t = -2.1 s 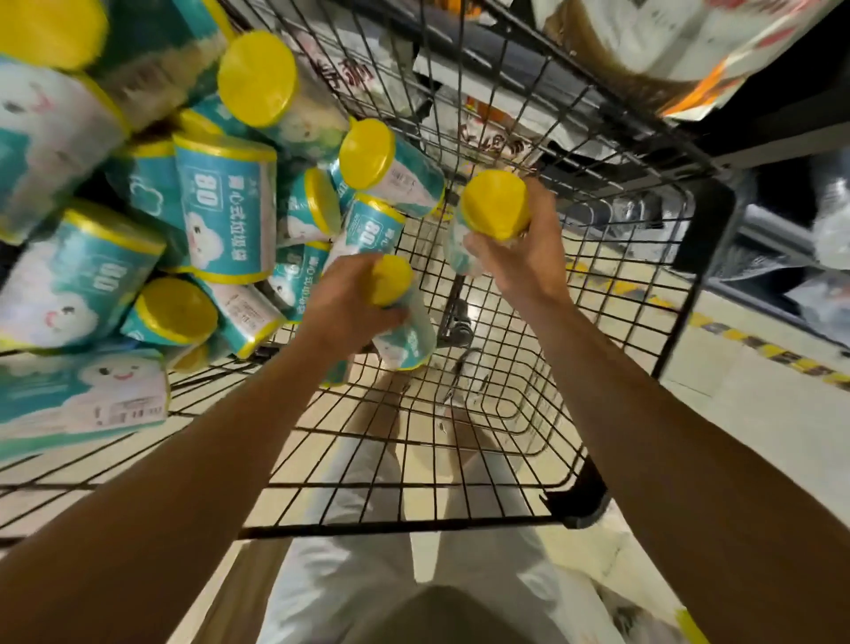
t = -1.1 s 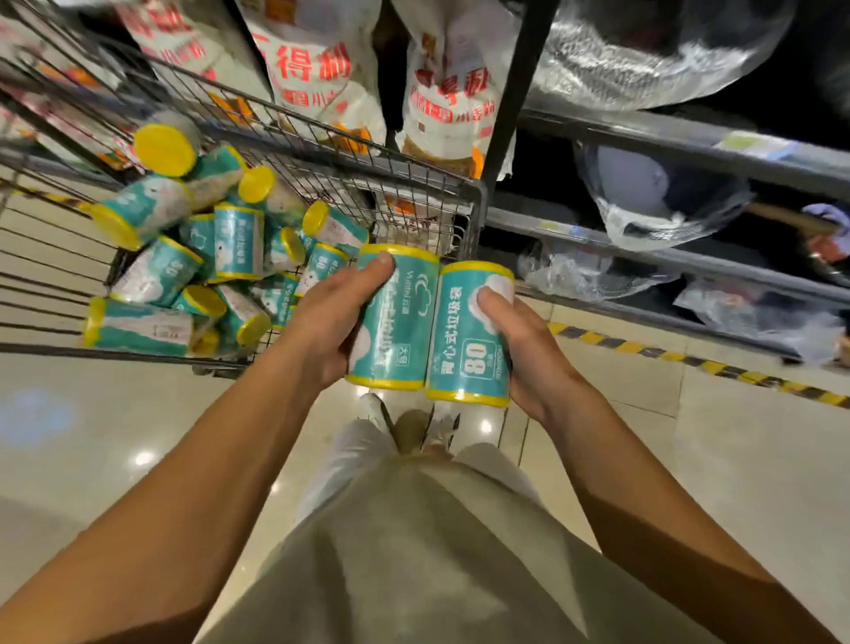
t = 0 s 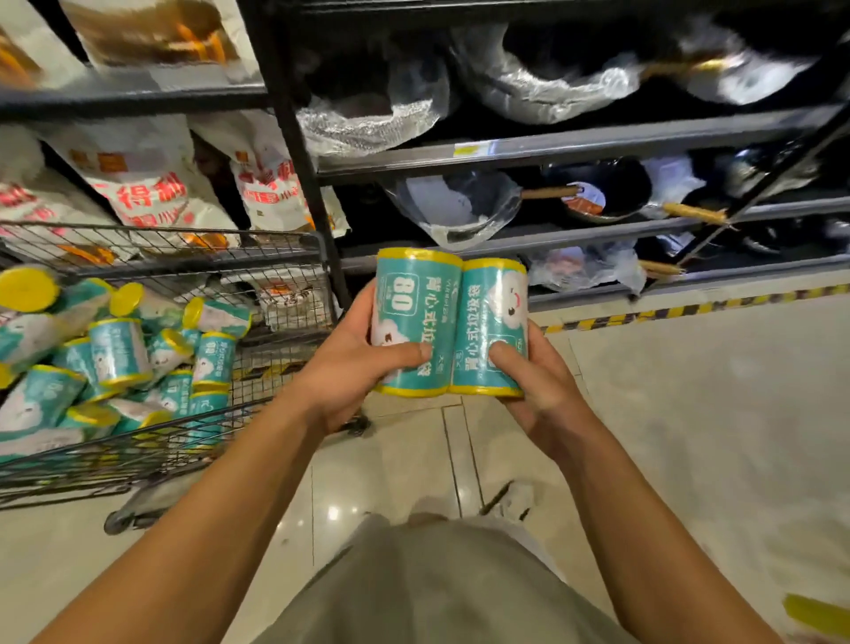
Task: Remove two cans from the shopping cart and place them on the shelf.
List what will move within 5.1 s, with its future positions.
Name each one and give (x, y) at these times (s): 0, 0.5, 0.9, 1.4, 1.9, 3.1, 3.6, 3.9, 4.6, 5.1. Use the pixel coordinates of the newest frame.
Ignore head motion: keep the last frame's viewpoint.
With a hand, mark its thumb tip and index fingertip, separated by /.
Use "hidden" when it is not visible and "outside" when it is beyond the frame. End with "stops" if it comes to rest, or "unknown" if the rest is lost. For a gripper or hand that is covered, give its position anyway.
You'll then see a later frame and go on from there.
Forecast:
teal roll with yellow ends: (416, 321) (700, 238) (761, 169) outside outside outside stops
teal roll with yellow ends: (490, 327) (680, 285) (766, 232) (747, 113) (692, 45) (672, 43) (652, 21) outside outside outside
left hand: (428, 357)/(414, 284) (692, 274)/(666, 216) (747, 202)/(724, 159) (755, 14)/outside outside outside outside outside outside outside
right hand: (483, 355)/(485, 316) (753, 293)/(791, 246) outside (841, 20)/outside outside outside outside outside (678, 15)/outside (658, 32)/(681, 10)

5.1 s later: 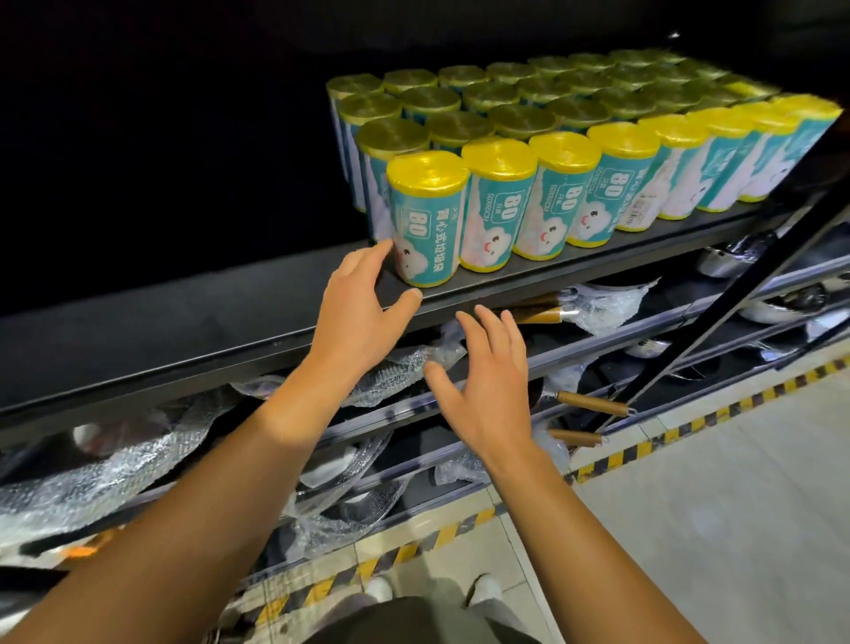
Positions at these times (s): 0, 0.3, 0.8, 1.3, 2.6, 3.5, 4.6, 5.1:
left hand: (413, 289)/(388, 237) (367, 398)/(348, 348) outside unknown
right hand: (433, 360)/(462, 314) (403, 438)/(430, 377) outside outside outside outside outside outside

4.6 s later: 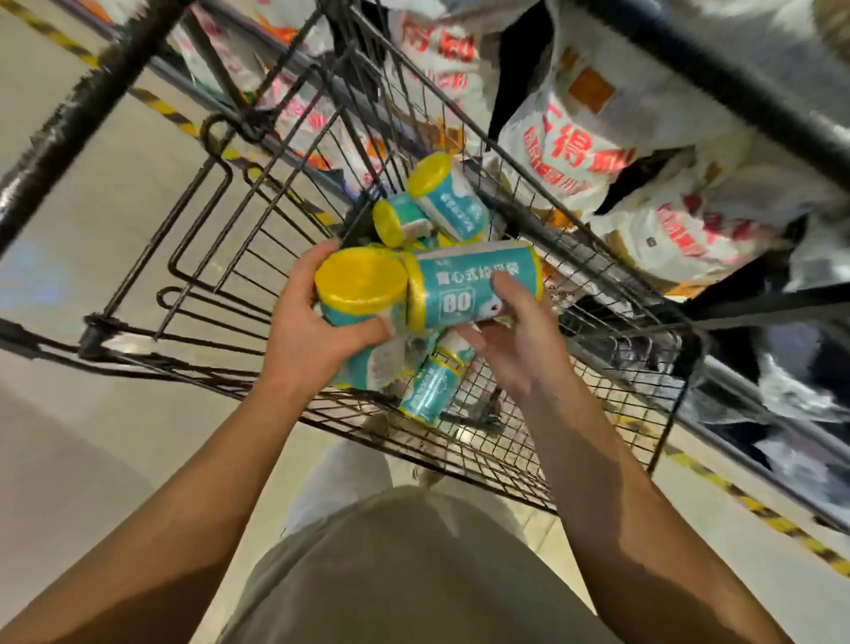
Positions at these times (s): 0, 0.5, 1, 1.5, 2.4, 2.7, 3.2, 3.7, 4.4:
teal roll with yellow ends: (363, 315) (503, 420) (538, 488) outside outside outside outside outside outside
teal roll with yellow ends: (473, 283) (626, 368) (660, 567) outside outside outside outside outside outside
left hand: (390, 329)/(348, 249) (530, 412)/(506, 354) (555, 463)/(558, 439) outside outside outside outside outside outside
right hand: (483, 276)/(488, 273) (672, 410)/(630, 375) outside/(640, 556) outside outside outside outside outside outside

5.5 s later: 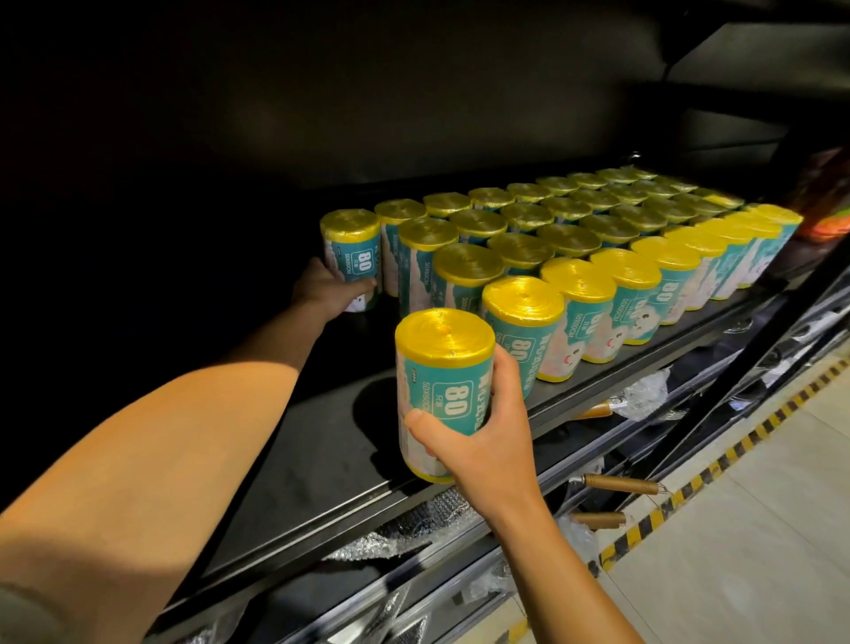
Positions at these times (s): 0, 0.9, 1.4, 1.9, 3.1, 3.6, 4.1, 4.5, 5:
teal roll with yellow ends: (352, 259) (342, 238) stops
teal roll with yellow ends: (445, 393) (364, 321) (372, 294) (374, 286) (380, 292) stops
left hand: (374, 282)/(333, 265) (395, 316)/(341, 266) (397, 337)/(346, 313) (395, 327)/(343, 309) outside unknown
right hand: (409, 417)/(459, 345) (388, 442)/(399, 388) (400, 459)/(403, 414) (402, 459)/(402, 409) outside unknown

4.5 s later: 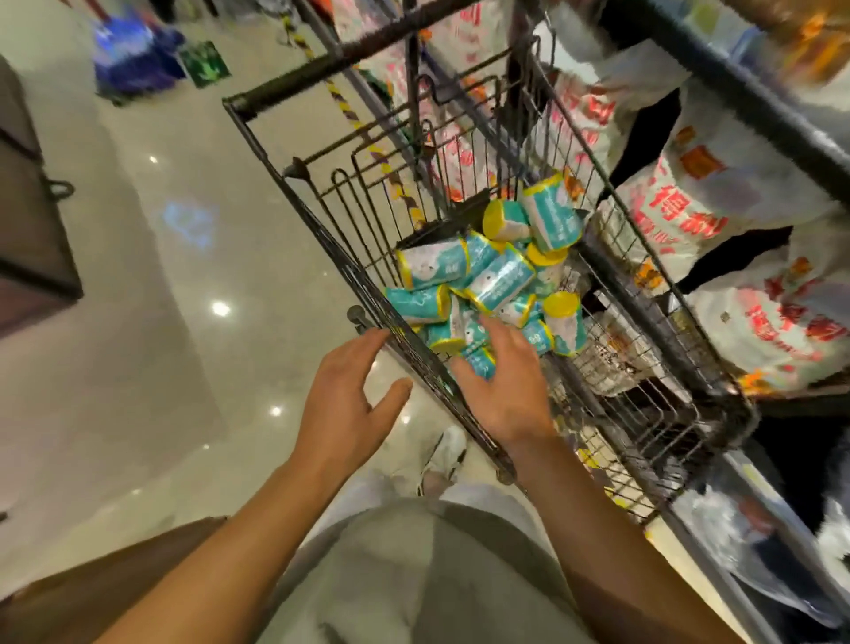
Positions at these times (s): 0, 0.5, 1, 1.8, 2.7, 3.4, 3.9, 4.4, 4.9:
teal roll with yellow ends: (433, 262) (433, 262) (453, 261) (493, 261) outside outside outside hidden hidden
teal roll with yellow ends: (501, 279) (501, 279) (501, 282) (540, 295) outside outside outside hidden hidden
left hand: (406, 381)/(386, 331) (465, 273)/(454, 247) (444, 273)/(443, 248) (511, 244)/(506, 247) outside outside outside unknown
right hand: (454, 355)/(481, 316) (489, 305)/(513, 287) (491, 283)/(521, 292) (540, 274)/(546, 288) outside outside unknown

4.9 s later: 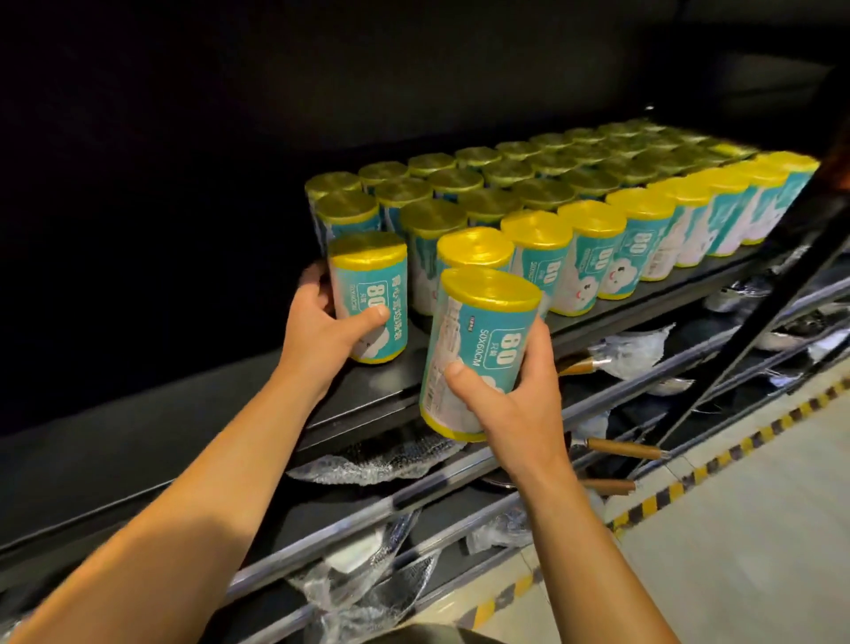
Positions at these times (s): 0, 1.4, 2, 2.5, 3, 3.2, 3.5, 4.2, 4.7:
teal roll with yellow ends: (371, 297) (360, 277) (360, 277) (360, 277) hidden hidden hidden hidden hidden
teal roll with yellow ends: (478, 353) (403, 324) (401, 315) (401, 315) hidden hidden hidden hidden hidden
left hand: (387, 316)/(347, 278) (340, 435)/(315, 379) (332, 470)/(309, 408) outside unknown
right hand: (444, 367)/(485, 307) (392, 369)/(447, 313) (380, 433)/(434, 371) outside unknown

